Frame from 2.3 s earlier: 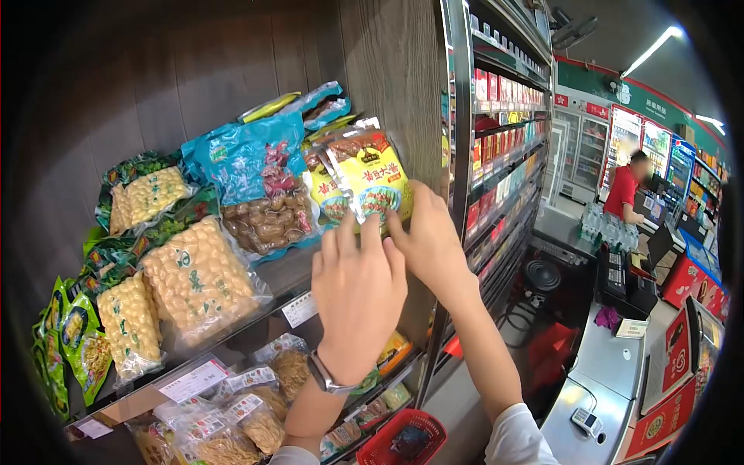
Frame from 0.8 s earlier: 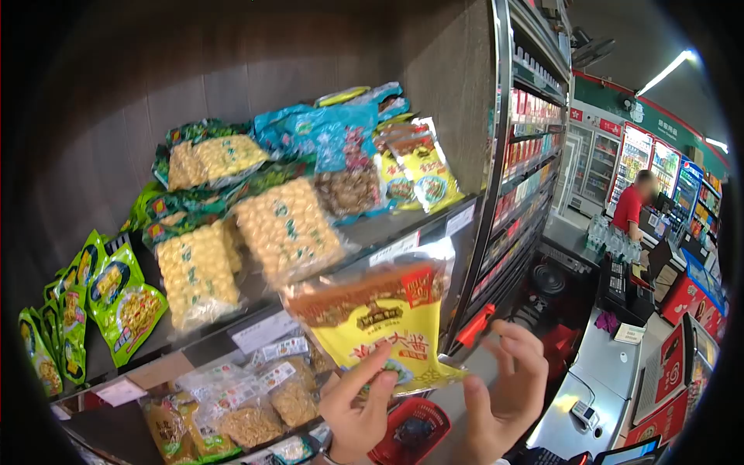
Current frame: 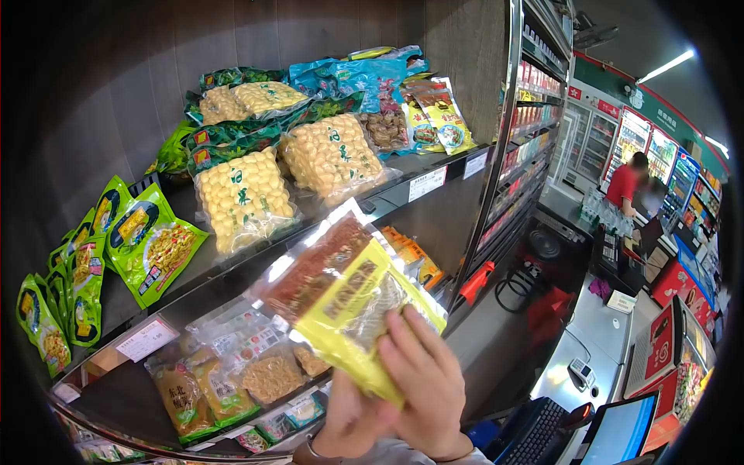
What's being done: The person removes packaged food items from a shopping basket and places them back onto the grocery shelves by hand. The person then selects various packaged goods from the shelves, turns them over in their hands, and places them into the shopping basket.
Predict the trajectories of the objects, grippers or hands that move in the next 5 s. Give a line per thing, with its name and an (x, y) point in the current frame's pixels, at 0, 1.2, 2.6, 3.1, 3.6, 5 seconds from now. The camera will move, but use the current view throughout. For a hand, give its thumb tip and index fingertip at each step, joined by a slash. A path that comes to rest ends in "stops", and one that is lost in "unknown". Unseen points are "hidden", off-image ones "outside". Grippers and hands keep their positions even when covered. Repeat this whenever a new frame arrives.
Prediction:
yellow and brown soybean paste packet: (346, 300) (322, 325) (438, 333) (444, 357) hidden hidden
vacuum pack of ginkgo nuts with green top: (331, 152) (331, 152) (331, 152) (331, 152) (331, 152) (349, 125)
left hand: (382, 397)/(374, 330) (299, 417)/(324, 363) (425, 341)/(419, 324) (440, 358)/(435, 358) (405, 326)/(415, 319) (326, 180)/(323, 147)
right hand: (387, 376)/(388, 338) (320, 412)/(304, 395) (451, 353)/(460, 342) (448, 370)/(453, 369) (451, 314)/(455, 315) (370, 147)/(386, 123)

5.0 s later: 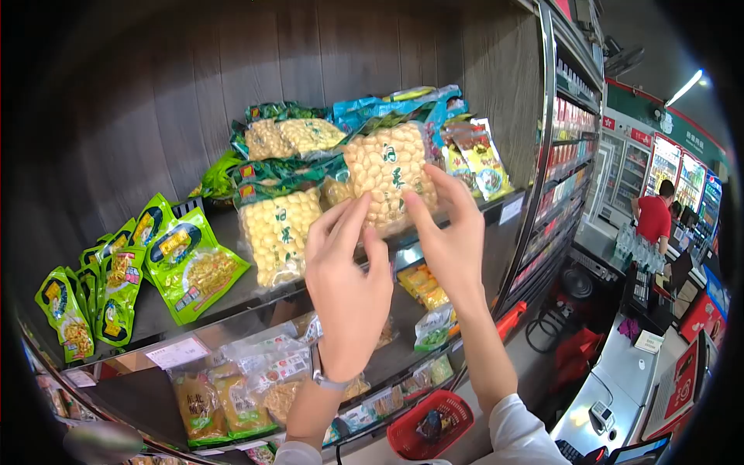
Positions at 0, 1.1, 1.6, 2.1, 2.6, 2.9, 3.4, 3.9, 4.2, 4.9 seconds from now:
vacuum pack of ginkgo nuts with green top: (391, 172) (367, 360) (385, 384) (432, 390) (403, 379) (443, 420) (445, 436) (416, 400) (412, 419) (416, 446)
left hand: (367, 230)/(365, 198) (379, 433)/(370, 370) (343, 416)/(347, 364) (393, 427)/(376, 369) (377, 399)/(424, 363) (397, 432)/(429, 410) (395, 438)/(434, 414) (419, 397)/(456, 367) (418, 390)/(457, 377) (441, 408)/(440, 401)
right hand: (409, 198)/(425, 174) (350, 409)/(354, 391) (395, 442)/(415, 380) (412, 434)/(430, 380) (432, 457)/(420, 450) outside/(489, 428) outside/(466, 439) (398, 448)/(426, 414) (457, 440)/(478, 415) (459, 423)/(462, 417)

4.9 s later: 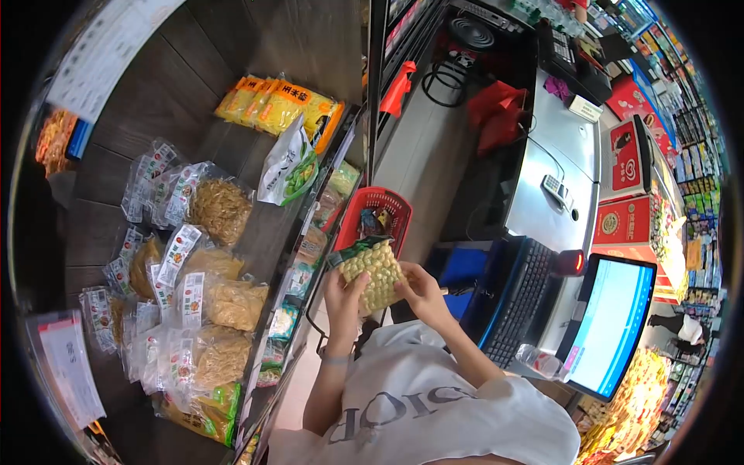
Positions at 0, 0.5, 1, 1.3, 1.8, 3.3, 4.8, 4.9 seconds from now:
vacuum pack of ginkgo nuts with green top: (370, 273) (374, 221) stops
left hand: (363, 275)/(356, 261) (356, 238)/(348, 227) (248, 448)/(236, 456) unknown
right hand: (397, 283)/(397, 268) (409, 227)/(413, 214) (269, 365)/(263, 380) unknown

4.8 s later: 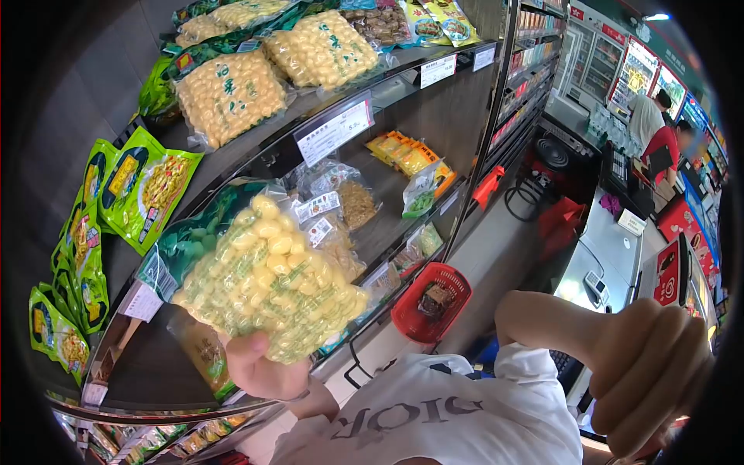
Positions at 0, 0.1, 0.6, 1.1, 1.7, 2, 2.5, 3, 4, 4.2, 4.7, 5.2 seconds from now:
vacuum pack of pale yellow ginkgo nuts with green top: (258, 274) (251, 282) (219, 319) (213, 308) (274, 251) (345, 212) (442, 257) (497, 244) (461, 261) (461, 261) hidden hidden
left hand: (246, 342)/(228, 271) (241, 353)/(223, 280) (214, 380)/(191, 313) (210, 366)/(190, 298) (268, 298)/(250, 238) (339, 279)/(270, 184) (402, 277)/(433, 240) (477, 260)/(476, 237) (439, 280)/(440, 282) (441, 262)/(445, 259) (302, 220)/(307, 182) (330, 63)/(307, 38)

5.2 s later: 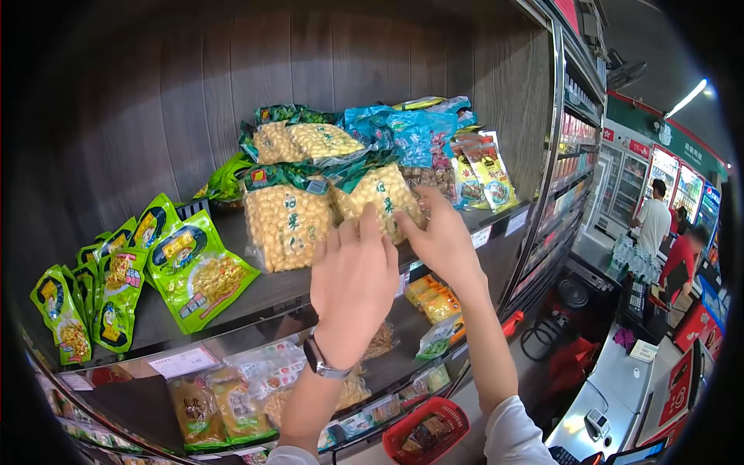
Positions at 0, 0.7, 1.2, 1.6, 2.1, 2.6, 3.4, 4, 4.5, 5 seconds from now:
vacuum pack of ginkgo nuts with green top: (379, 198) (401, 381) (414, 384) (371, 383) (404, 401) (404, 368) (455, 346) (482, 397) (454, 422) (452, 410)
left hand: (383, 237)/(369, 208) (399, 396)/(337, 343) (407, 418)/(365, 356) (372, 439)/(395, 342) (379, 457)/(389, 387) (417, 451)/(402, 375) (440, 367)/(425, 343) (478, 394)/(476, 390) (451, 423)/(446, 420) (420, 406)/(421, 406)
right hand: (404, 213)/(423, 192) (435, 416)/(471, 372) (409, 428)/(436, 404) (437, 464)/(466, 439) (435, 450)/(458, 404) (405, 433)/(425, 397) (489, 389)/(507, 346) (495, 394)/(496, 399) (467, 422)/(465, 429) (489, 426)/(493, 427)

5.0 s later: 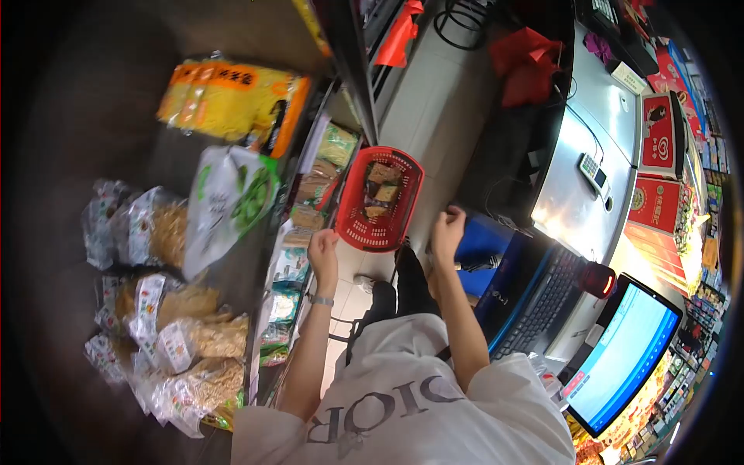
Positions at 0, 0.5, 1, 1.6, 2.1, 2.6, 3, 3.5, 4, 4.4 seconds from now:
left hand: (329, 235)/(331, 231) (227, 426)/(233, 424) unknown
right hand: (444, 214)/(451, 209) (300, 391)/(288, 379) unknown

